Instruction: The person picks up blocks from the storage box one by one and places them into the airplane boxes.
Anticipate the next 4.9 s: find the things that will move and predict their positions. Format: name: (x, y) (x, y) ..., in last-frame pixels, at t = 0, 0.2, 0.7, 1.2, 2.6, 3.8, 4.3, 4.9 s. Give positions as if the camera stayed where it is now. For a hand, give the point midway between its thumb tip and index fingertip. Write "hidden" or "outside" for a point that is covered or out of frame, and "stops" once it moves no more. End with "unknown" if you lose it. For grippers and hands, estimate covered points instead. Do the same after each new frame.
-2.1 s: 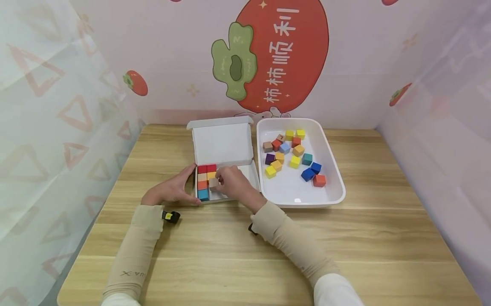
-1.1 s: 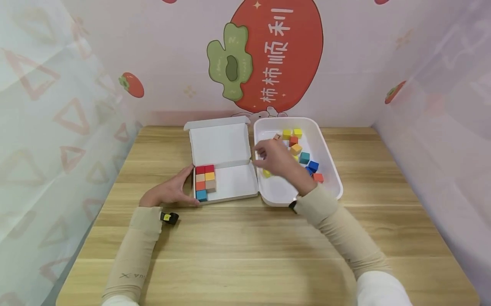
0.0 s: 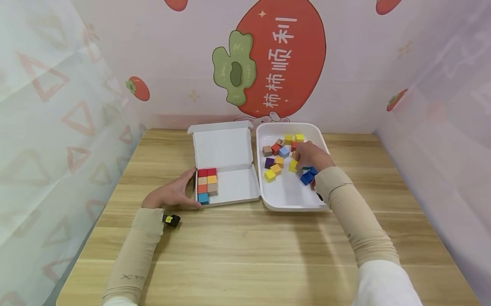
yellow block: (294, 166) (295, 163) (288, 164) (266, 177) (213, 197) stops
right hand: (297, 167) (297, 163) (291, 166) (267, 180) (215, 199) (298, 175) (321, 183) (320, 183)

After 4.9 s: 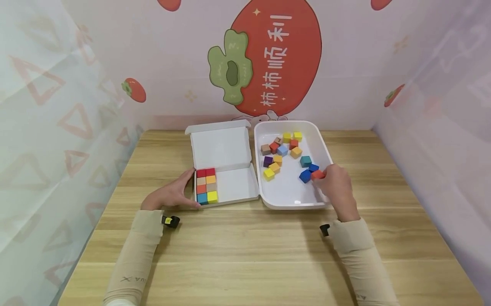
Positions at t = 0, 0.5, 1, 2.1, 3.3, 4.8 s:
red-orange block: (318, 176) (288, 172) (244, 171) (219, 172) stops
right hand: (318, 180) (291, 174) (245, 173) (219, 172) (287, 147) (281, 150)

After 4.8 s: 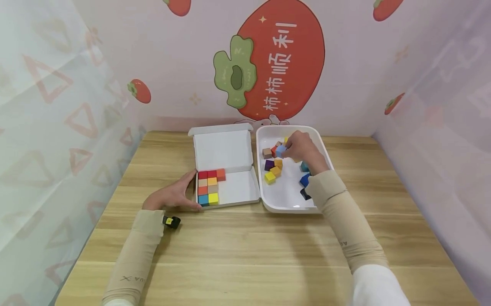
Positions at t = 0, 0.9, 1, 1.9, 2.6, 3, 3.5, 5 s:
light blue block: (281, 151) (231, 173) (227, 175) (221, 181) stops
light orange block: (298, 157) (298, 157) (298, 157) (298, 157) (298, 157) (298, 157) (297, 156) (278, 169)
right hand: (283, 153) (231, 175) (228, 177) (222, 181) (249, 161) (288, 148) (299, 157) (276, 172)

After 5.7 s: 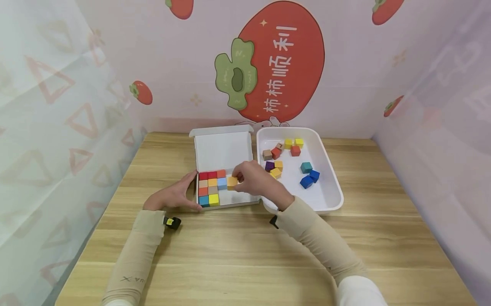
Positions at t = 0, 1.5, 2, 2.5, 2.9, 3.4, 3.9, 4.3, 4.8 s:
light orange block: (232, 183) (223, 190) stops
light orange block: (278, 165) (278, 165) (278, 165) (278, 165) (279, 165) (283, 160) (273, 168) (249, 180) (227, 192)
right hand: (231, 185) (233, 179) (273, 153) (281, 163) (280, 166) (286, 161) (276, 170) (251, 182) (229, 194)

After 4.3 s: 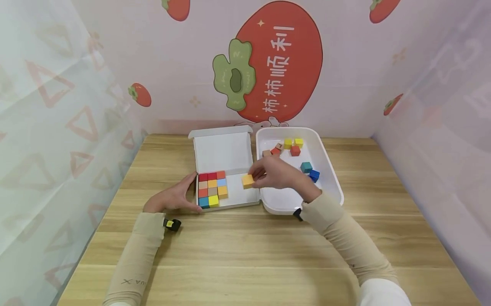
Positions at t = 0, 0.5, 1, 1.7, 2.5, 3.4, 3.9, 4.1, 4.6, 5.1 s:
light orange block: (248, 181) (227, 193) (224, 198) stops
dark purple block: (269, 166) (269, 166) (269, 166) (269, 166) (269, 166) (269, 165) (271, 160) (271, 160) (256, 168) (232, 169)
right hand: (250, 182) (228, 195) (226, 200) (239, 186) (273, 162) (270, 166) (272, 161) (272, 161) (256, 170) (232, 170)

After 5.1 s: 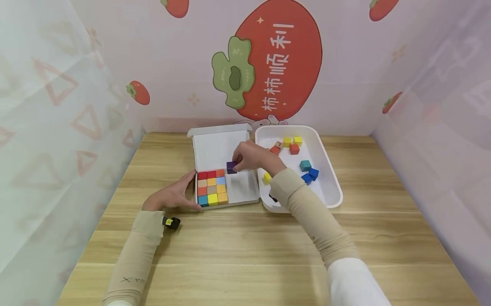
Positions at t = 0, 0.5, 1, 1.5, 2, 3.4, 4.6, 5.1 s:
light orange block: (275, 171) (275, 171) (275, 171) (275, 171) (275, 171) (274, 168) (234, 178) (230, 178)
right hand: (231, 169) (230, 172) (229, 174) (234, 166) (267, 163) (275, 169) (234, 179) (231, 178)

